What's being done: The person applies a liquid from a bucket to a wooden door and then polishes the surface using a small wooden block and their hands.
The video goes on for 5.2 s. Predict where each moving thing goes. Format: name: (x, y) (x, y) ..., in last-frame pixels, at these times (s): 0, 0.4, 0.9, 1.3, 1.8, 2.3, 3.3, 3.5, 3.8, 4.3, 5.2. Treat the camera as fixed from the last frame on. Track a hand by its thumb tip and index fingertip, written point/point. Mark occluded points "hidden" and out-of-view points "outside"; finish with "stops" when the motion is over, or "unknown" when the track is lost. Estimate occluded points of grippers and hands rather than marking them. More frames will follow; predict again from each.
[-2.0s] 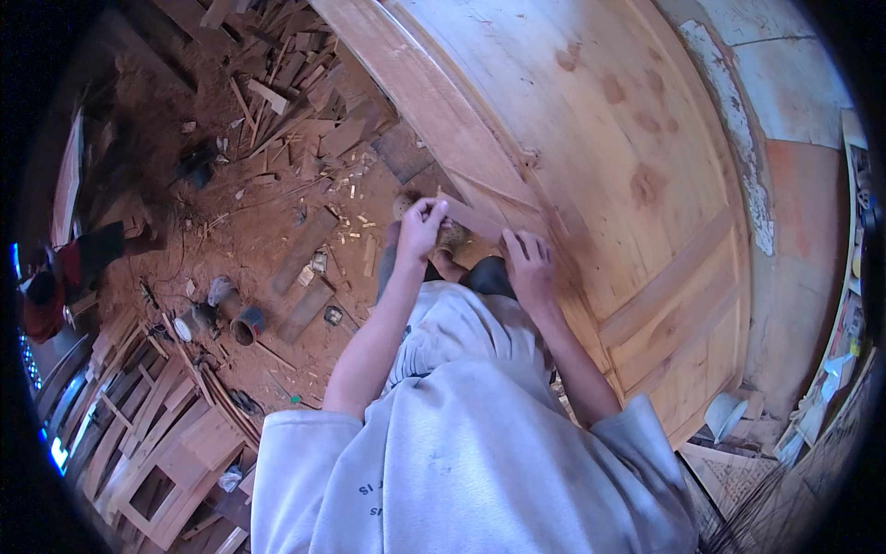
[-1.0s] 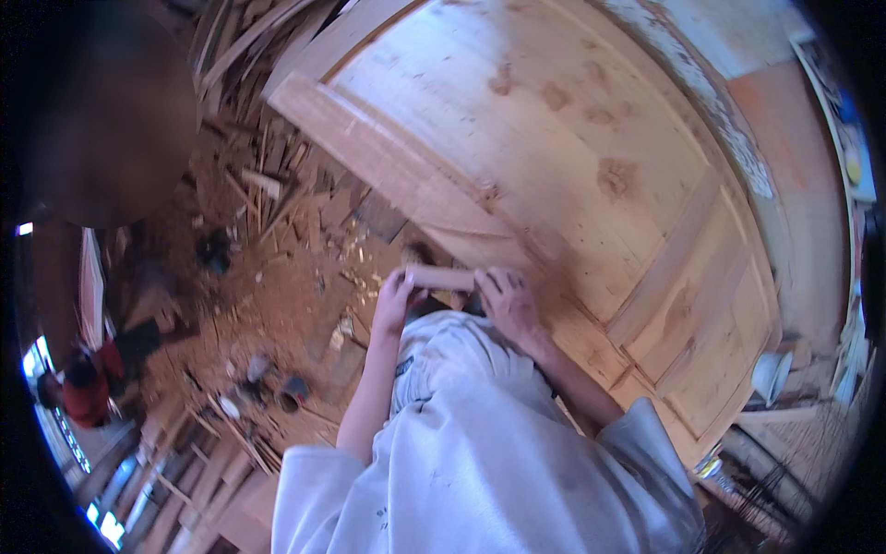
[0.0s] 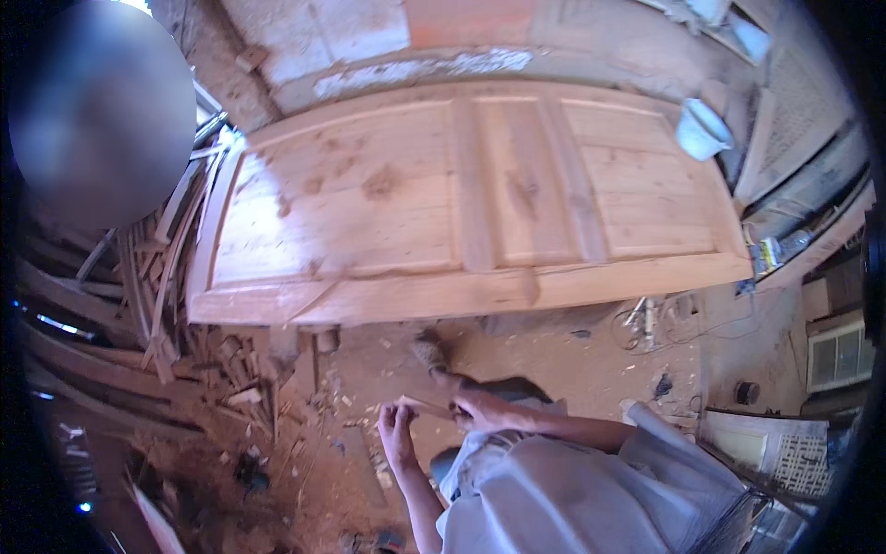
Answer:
small flat wooden block: (432, 409) (565, 354) (708, 174) (714, 160) (717, 148) (642, 213) (360, 276) (353, 285) (353, 284) (352, 295) (315, 300)
white plastic bucket: (702, 130) (702, 130) (702, 130) (704, 138) (690, 154) (568, 267) (372, 401) (363, 398) (362, 385) (357, 373) (342, 372)
left hand: (402, 407)/(403, 407) (497, 423)/(501, 417) (531, 368)/(529, 369) (580, 438)/(574, 440) (588, 409)/(581, 407) (506, 416)/(505, 398) (404, 427)/(399, 430) (392, 426)/(392, 428) (388, 415)/(387, 417) (381, 404)/(378, 403) (369, 401)/(366, 403)
right hand: (456, 420)/(456, 410) (572, 358)/(569, 369) (703, 167)/(699, 167) (693, 145)/(694, 146) (711, 138)/(709, 143) (637, 240)/(625, 212) (373, 289)/(364, 264) (363, 295)/(352, 272) (361, 297)/(352, 276) (352, 295)/(342, 282) (317, 297)/(304, 290)

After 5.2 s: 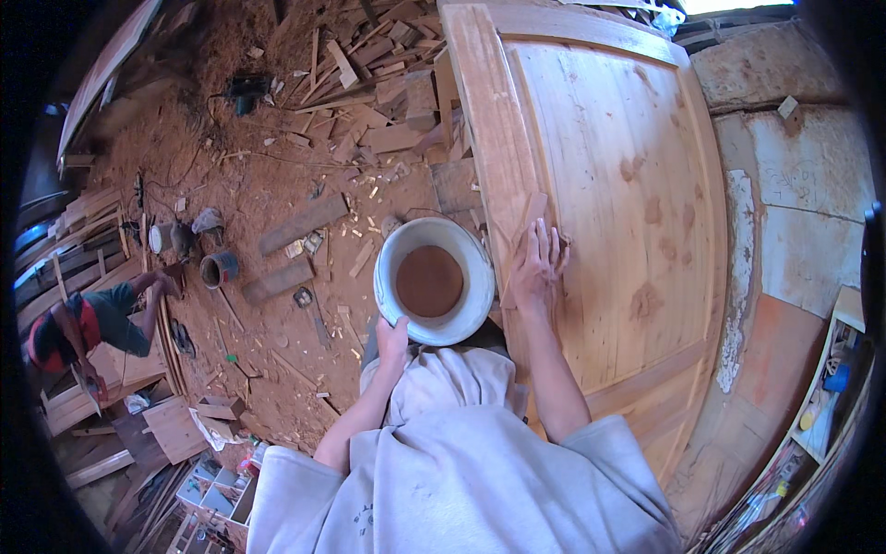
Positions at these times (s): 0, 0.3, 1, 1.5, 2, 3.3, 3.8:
small flat wooden block: (525, 247) (521, 226) (518, 203) (512, 190) (508, 178) (494, 111) (489, 92)
white plastic bucket: (433, 281) (435, 280) (431, 272) (429, 270) (391, 204) (409, 130) (410, 133)
left hand: (406, 319)/(401, 307) (407, 319)/(399, 310) (399, 309)/(396, 310) (396, 310)/(387, 305) (354, 243)/(348, 234) (369, 147)/(360, 144) (367, 146)/(360, 143)
right hand: (528, 249)/(536, 226) (524, 230)/(532, 207) (520, 207)/(528, 182) (516, 193)/(523, 168) (511, 184)/(519, 156) (497, 111)/(511, 92) (495, 92)/(504, 72)

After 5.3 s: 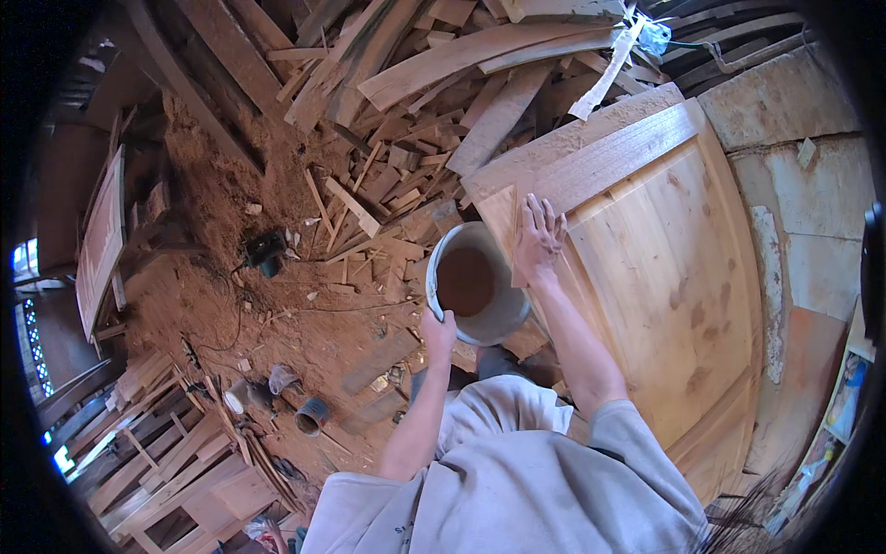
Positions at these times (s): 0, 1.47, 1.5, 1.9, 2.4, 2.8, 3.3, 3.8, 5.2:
small flat wooden block: (525, 242) (497, 268) (504, 261) (532, 237) (597, 377) (615, 419) (607, 382) (596, 357) (579, 361)
white plastic bucket: (476, 283) (462, 278) (462, 278) (472, 282) (438, 296) (425, 292) (429, 299) (445, 300) (454, 303)
left hand: (446, 311)/(438, 306) (438, 309)/(429, 304) (438, 310)/(429, 305) (440, 311)/(429, 304) (413, 323)/(407, 307) (395, 316)/(389, 301) (402, 331)/(395, 315) (415, 330)/(409, 313) (418, 326)/(413, 311)
right hand: (527, 225)/(528, 202) (511, 286)/(506, 259) (515, 284)/(511, 257) (540, 244)/(545, 219) (592, 385)/(609, 372) (604, 429)/(619, 423) (596, 392)/(613, 383) (589, 367)/(606, 355) (589, 353)/(610, 358)

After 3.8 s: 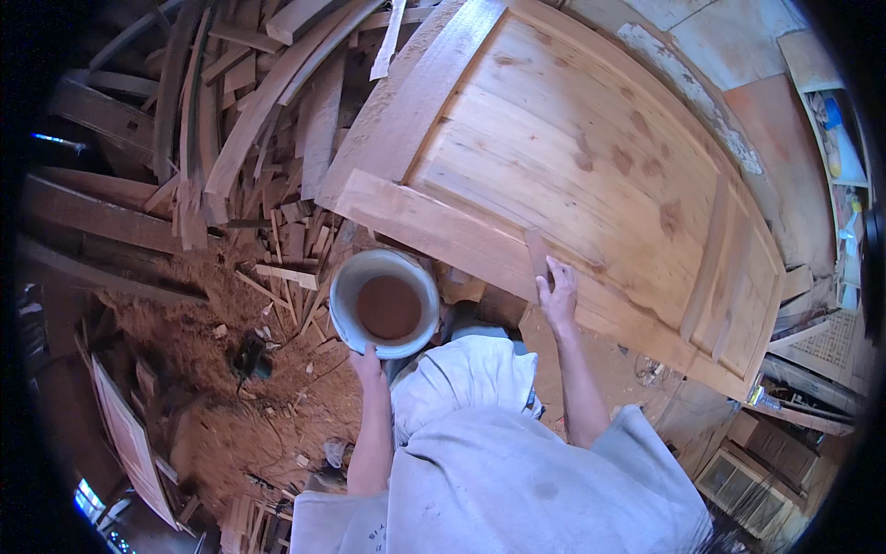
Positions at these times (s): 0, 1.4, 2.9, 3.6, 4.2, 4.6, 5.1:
small flat wooden block: (541, 266) (529, 280) (454, 260) (404, 221) (374, 234) (421, 245) (602, 297)
white plastic bucket: (383, 303) (392, 301) (421, 285) (397, 288) (382, 283) (391, 278) (420, 301)
left hand: (373, 344)/(362, 333) (374, 339)/(364, 329) (401, 320)/(390, 316) (385, 327)/(378, 329) (375, 323)/(371, 325) (380, 316)/(371, 311) (396, 332)/(388, 320)
right hand: (542, 279)/(550, 258) (531, 267)/(559, 258) (455, 261)/(445, 235) (408, 230)/(398, 207) (387, 240)/(375, 216) (433, 258)/(423, 232) (594, 306)/(610, 293)

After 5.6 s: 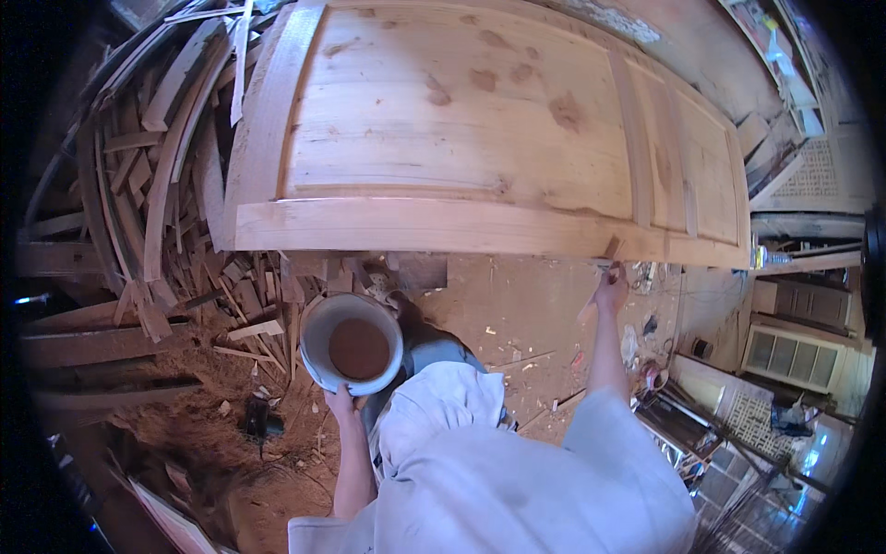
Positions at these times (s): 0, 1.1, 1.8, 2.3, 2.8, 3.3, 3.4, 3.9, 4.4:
small flat wooden block: (601, 274) (635, 259) (634, 257) (603, 250) (603, 247) (590, 232) (585, 235) (570, 232) (514, 215)
white plastic bucket: (352, 343) (463, 334) (515, 308) (537, 296) (530, 293) (522, 293) (522, 294) (522, 290) (509, 296)
left hand: (345, 383)/(333, 373) (465, 372)/(453, 365) (507, 345)/(496, 337) (526, 329)/(516, 322) (517, 325)/(507, 320) (508, 329)/(494, 322) (509, 329)/(494, 322) (510, 324)/(495, 318) (498, 332)/(483, 327)
right hand: (609, 274)/(617, 264) (630, 265)/(640, 246) (630, 265)/(639, 245) (597, 267)/(606, 242) (600, 263)/(605, 239) (593, 247)/(590, 225) (589, 246)/(584, 226) (575, 245)/(568, 226) (527, 229)/(514, 211)

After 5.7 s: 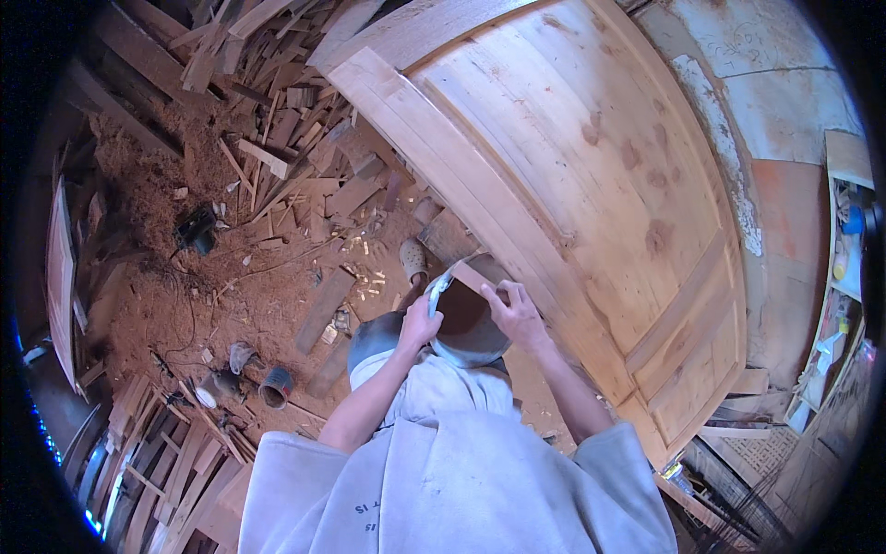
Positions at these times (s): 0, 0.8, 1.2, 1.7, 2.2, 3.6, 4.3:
small flat wooden block: (482, 285) (430, 259) (526, 311) (544, 380) (555, 468) (645, 398) (636, 378)
white plastic bucket: (471, 314) (479, 307) (470, 312) (469, 331) (549, 407) (584, 419) (560, 406)
left hand: (435, 314)/(432, 291) (446, 306)/(445, 290) (437, 314)/(433, 300) (433, 343)/(427, 328) (515, 426)/(516, 410) (558, 467)/(550, 452) (546, 435)/(538, 429)
right hand: (497, 304)/(487, 286) (446, 285)/(438, 260) (515, 333)/(534, 312) (541, 398)/(549, 383) (559, 470)/(563, 463) (645, 402)/(655, 390) (635, 387)/(642, 374)

